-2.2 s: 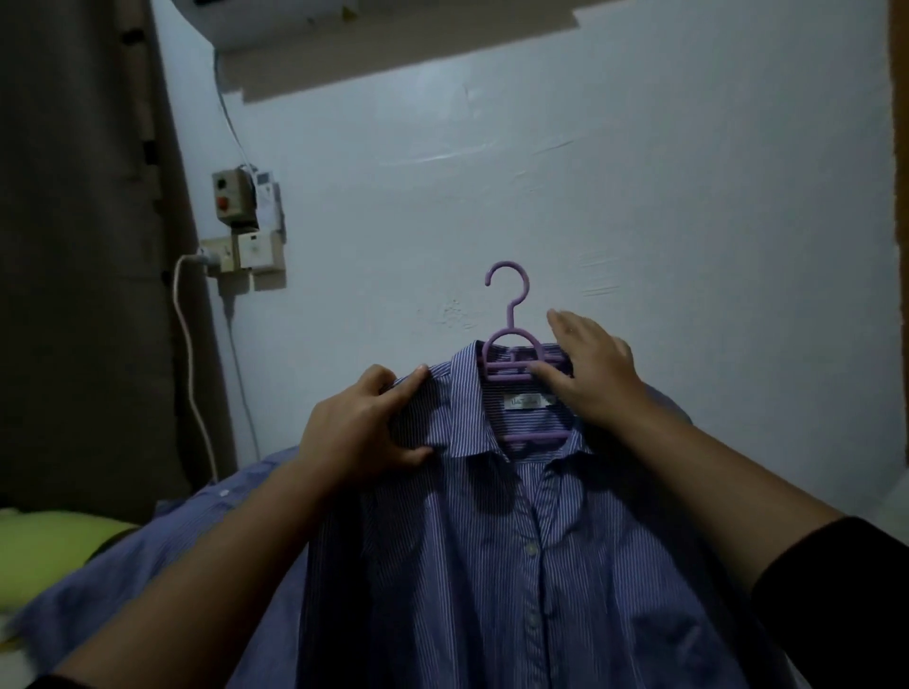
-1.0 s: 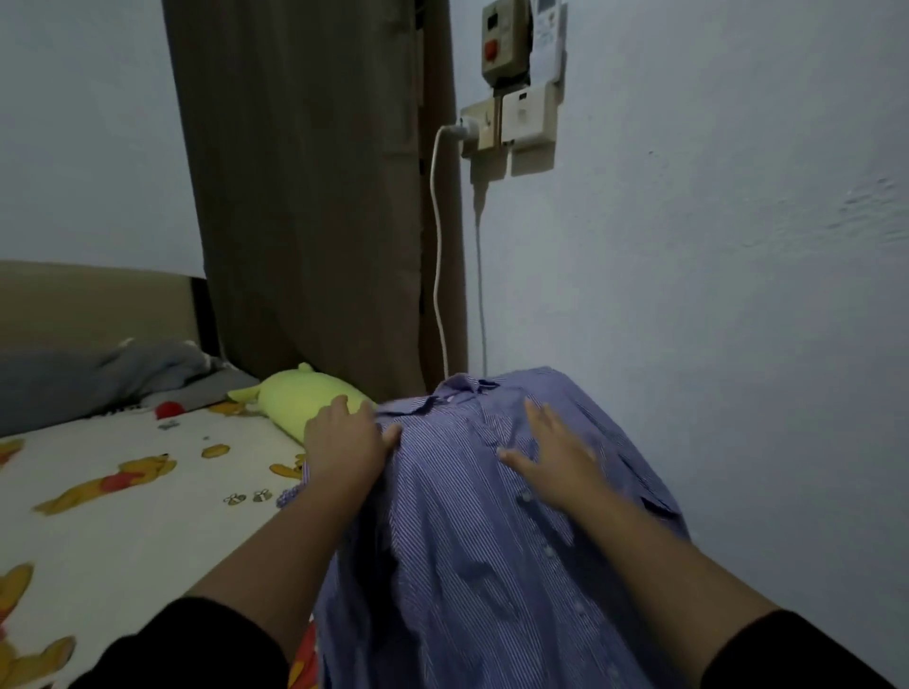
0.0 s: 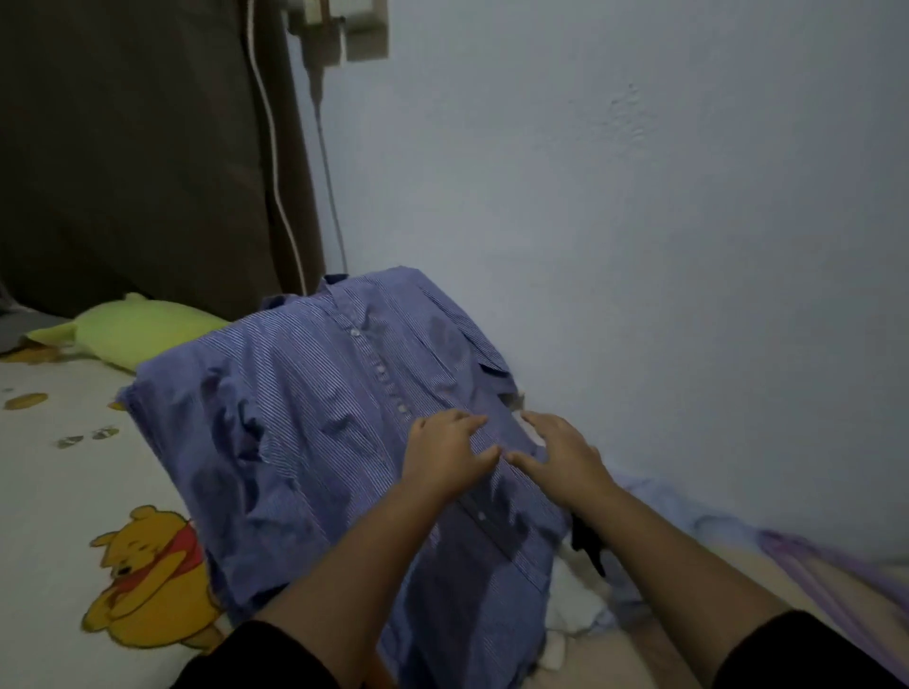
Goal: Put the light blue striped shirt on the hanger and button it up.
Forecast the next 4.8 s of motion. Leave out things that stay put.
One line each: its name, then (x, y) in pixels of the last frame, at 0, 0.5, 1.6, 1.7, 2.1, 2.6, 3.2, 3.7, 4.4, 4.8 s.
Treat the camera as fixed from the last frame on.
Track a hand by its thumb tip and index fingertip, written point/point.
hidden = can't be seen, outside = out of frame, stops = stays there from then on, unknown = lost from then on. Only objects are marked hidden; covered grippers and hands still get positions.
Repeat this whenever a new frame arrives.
light blue striped shirt: (668, 519) (645, 524) (680, 517) (698, 536) (742, 600) (723, 569) (745, 626) (744, 629) (781, 635) (753, 658)
left hand: (500, 440)/(484, 407) (608, 532)/(594, 500) (685, 559)/(673, 548) (707, 587)/(696, 574) (754, 652)/(731, 644) (642, 554)/(637, 542) (680, 572)/(662, 556) (652, 557)/(638, 539) (650, 600)/(650, 542) (612, 516)/(650, 506)
right hand: (504, 447)/(524, 405) (648, 559)/(663, 525) (765, 574)/(761, 592) (792, 612)/(796, 634) outside (684, 648)/(693, 599) outside (767, 645)/(774, 629) (701, 592)/(688, 584) (710, 545)/(690, 520)

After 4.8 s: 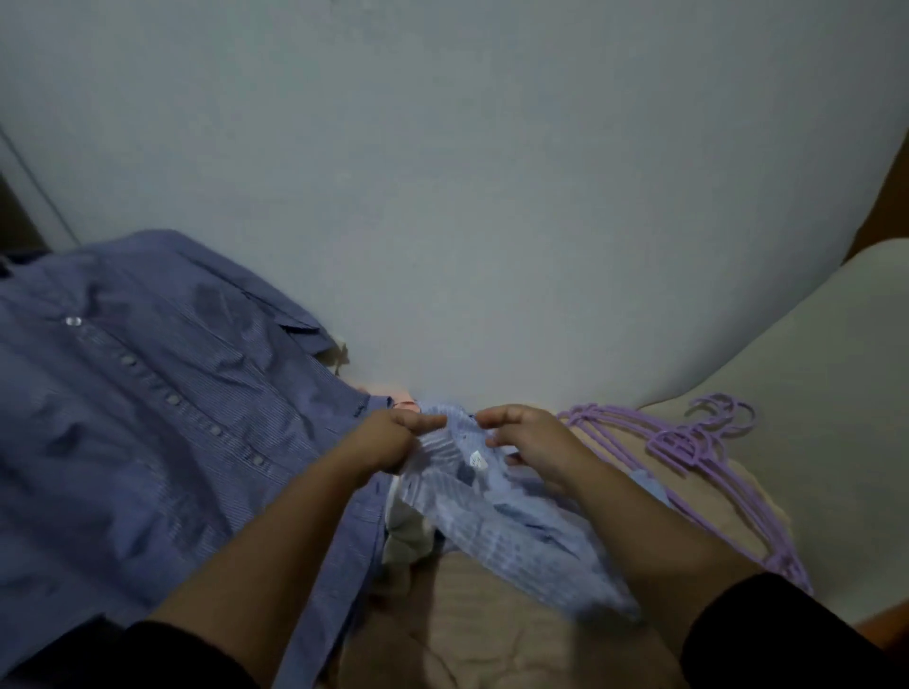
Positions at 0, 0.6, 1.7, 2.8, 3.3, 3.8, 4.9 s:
light blue striped shirt: (511, 519) (417, 380) (553, 341) (601, 449) (538, 544) (531, 571) (556, 588)
left hand: (412, 439)/(445, 419) (385, 148)/(472, 157) outside (414, 276)/(444, 226) (449, 438)/(463, 424) (541, 500)/(521, 469) (606, 521)/(579, 484)
right hand: (492, 436)/(473, 421) (512, 216)/(487, 234) (904, 85)/(819, 90) (779, 292)/(756, 254) (627, 463)/(618, 447) (551, 492)/(568, 473) (678, 512)/(723, 490)

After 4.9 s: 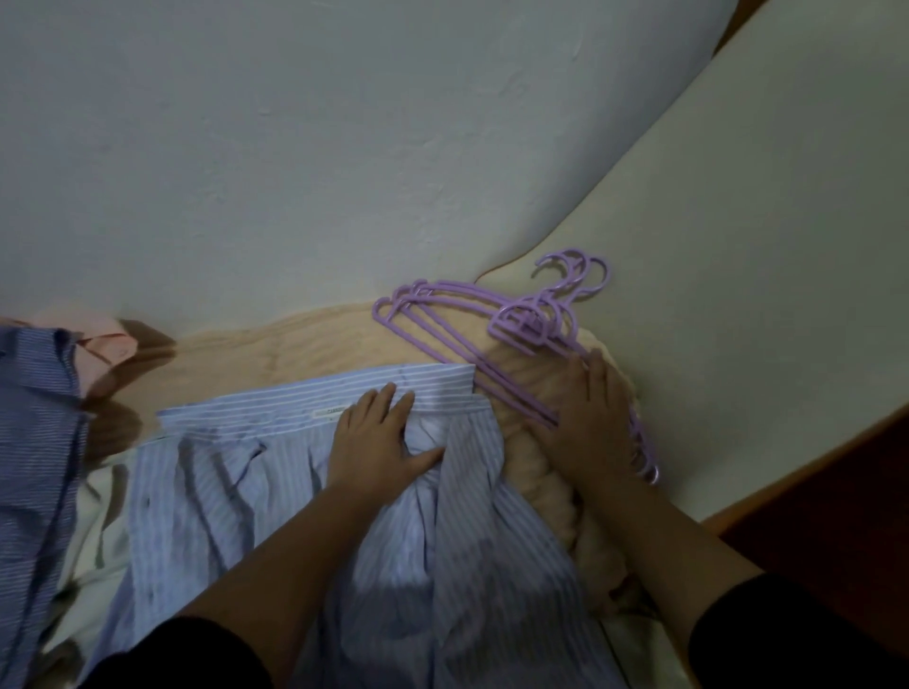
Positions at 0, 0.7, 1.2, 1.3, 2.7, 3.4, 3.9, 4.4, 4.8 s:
light blue striped shirt: (384, 547) (391, 549) (370, 589) (364, 584) (346, 614) (331, 613) (345, 594) (344, 577) (348, 583)
purple plastic hanger: (525, 334) (530, 330) (402, 398) (398, 406) (350, 419) (336, 420) (332, 425) (310, 435) (310, 443)
left hand: (441, 446)/(408, 396) (425, 453)/(392, 386) (266, 456)/(218, 417) (242, 460)/(190, 422) (268, 482)/(265, 424) (258, 507)/(183, 485) (312, 483)/(275, 370) (311, 506)/(282, 381) (314, 517)/(279, 385)
right hand: (525, 413)/(573, 371) (523, 416)/(579, 373) (441, 471)/(475, 393) (444, 477)/(465, 388) (406, 485)/(422, 385) (388, 469)/(403, 389) (399, 474)/(424, 382) (381, 492)/(388, 398) (397, 409)/(417, 436)

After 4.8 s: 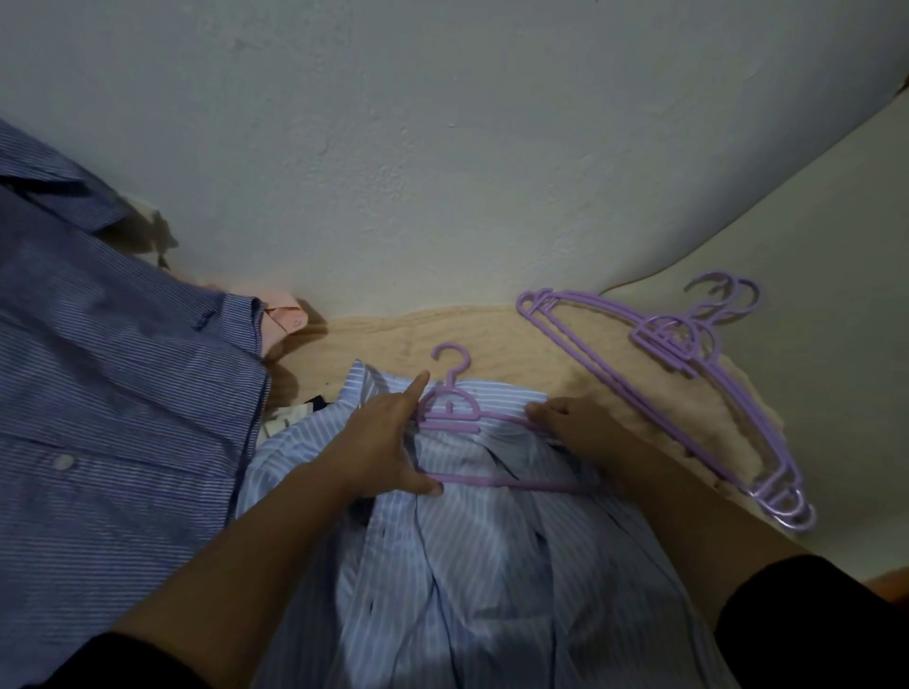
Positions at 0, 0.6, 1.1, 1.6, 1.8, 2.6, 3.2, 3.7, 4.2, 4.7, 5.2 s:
light blue striped shirt: (469, 561) (474, 565) (480, 559) (471, 580) (473, 589) (481, 581) (449, 565) (441, 561) (442, 556) (444, 538) (449, 544)
purple plastic hanger: (450, 422) (464, 438) (451, 439) (441, 452) (448, 453) (432, 455) (449, 451) (438, 439) (447, 421) (479, 416) (479, 416)
left hand: (445, 492)/(422, 366) (442, 494)/(419, 359) (418, 492)/(410, 358) (409, 499)/(392, 360) (414, 496)/(396, 360) (407, 488)/(378, 354) (442, 469)/(400, 348) (448, 491)/(402, 363) (457, 482)/(409, 364) (417, 387)/(367, 356) (400, 401)/(397, 368)
right hand: (525, 405)/(540, 434) (564, 370)/(558, 404) (548, 364)/(551, 385) (586, 404)/(584, 420) (588, 409)/(582, 412) (560, 367)/(600, 347) (479, 417)/(517, 380) (459, 455)/(504, 413) (471, 498)/(495, 460) (476, 377)/(464, 353) (526, 409)/(516, 370)

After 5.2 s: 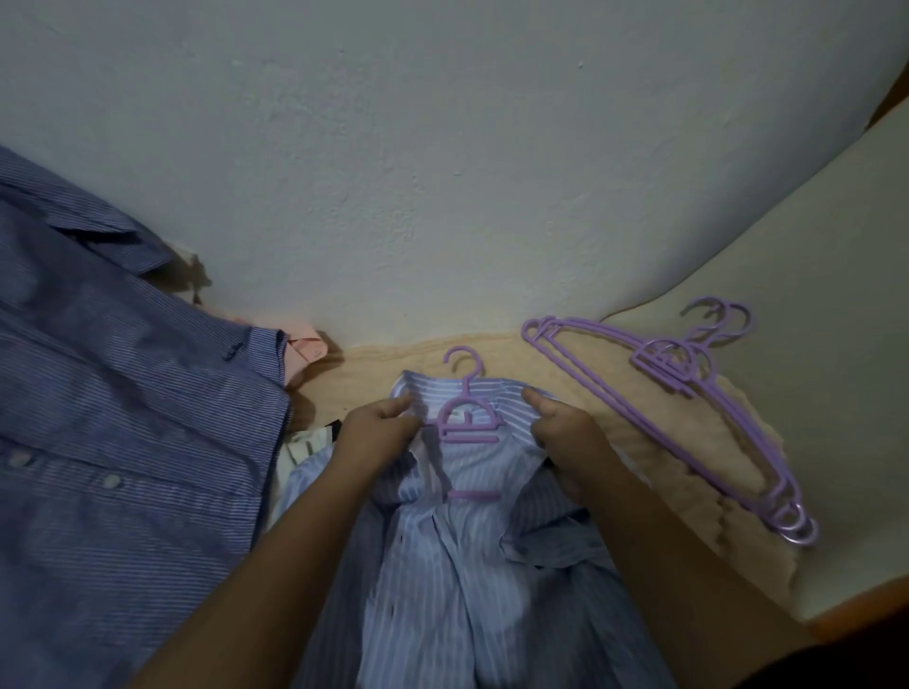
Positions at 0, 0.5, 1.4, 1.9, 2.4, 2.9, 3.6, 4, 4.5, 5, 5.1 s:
light blue striped shirt: (462, 561) (480, 548) (494, 552) (486, 549) (482, 548) (491, 546) (491, 555) stops
left hand: (413, 423)/(411, 393) (446, 396)/(423, 379) (472, 423)/(434, 437) (456, 444)/(436, 456) (467, 443)/(471, 450) (489, 436)/(496, 443) (474, 446)/(478, 454) (479, 438)/(486, 445) (486, 440)/(490, 452) (488, 434)/(491, 450) (483, 437)/(484, 456)
right hand: (532, 429)/(522, 393) (538, 396)/(550, 361) (526, 454)/(525, 425) (503, 459)/(497, 424) (484, 431)/(493, 422) (483, 428)/(516, 424) (492, 436)/(509, 436) (490, 438)/(510, 435) (498, 431)/(518, 432) (490, 435)/(514, 429) (495, 438)/(515, 431)

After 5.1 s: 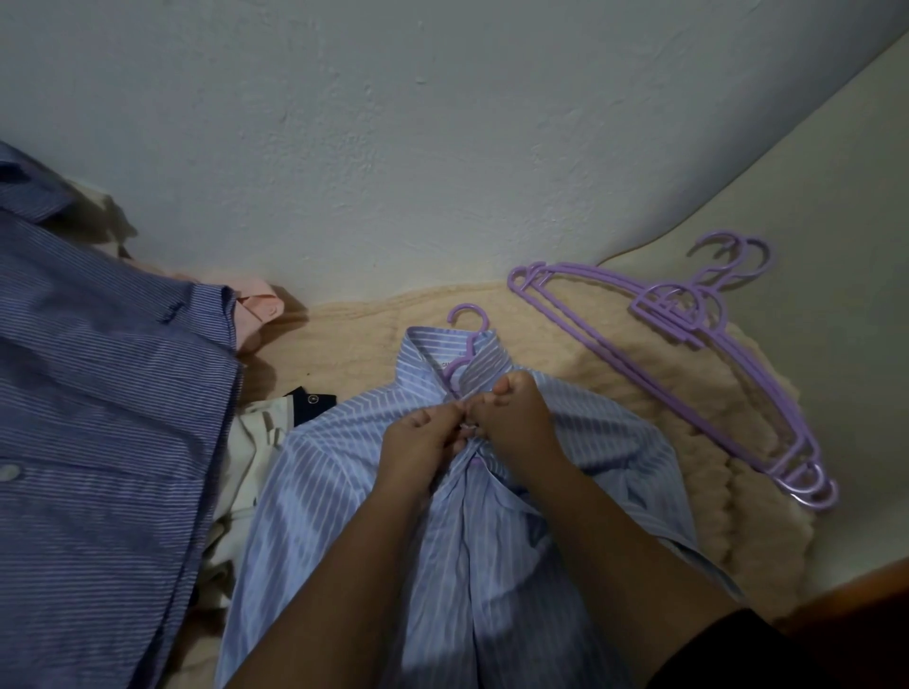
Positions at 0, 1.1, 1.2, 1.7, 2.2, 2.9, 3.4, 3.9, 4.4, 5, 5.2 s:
light blue striped shirt: (469, 533) (472, 533) (473, 535) (475, 536) (468, 557) (498, 663) (491, 623) (489, 563) (470, 552) (472, 555) (475, 558)
left hand: (462, 402)/(463, 423) (427, 394)/(465, 408) (451, 409)/(468, 415) (462, 416)/(471, 424) (460, 465)/(458, 467) (431, 566)/(420, 513) (519, 642)/(474, 588) (494, 492)/(451, 460) (452, 482)/(433, 461) (454, 483)/(458, 476) (452, 478)/(469, 474)
right hand: (476, 402)/(498, 394) (473, 399)/(495, 393) (476, 396)/(499, 394) (477, 403)/(504, 397) (520, 438)/(535, 422) (583, 626)/(571, 557) (550, 644)/(549, 644) (498, 462)/(493, 443) (489, 474)/(502, 453) (479, 477)/(482, 476) (480, 478)/(480, 474)

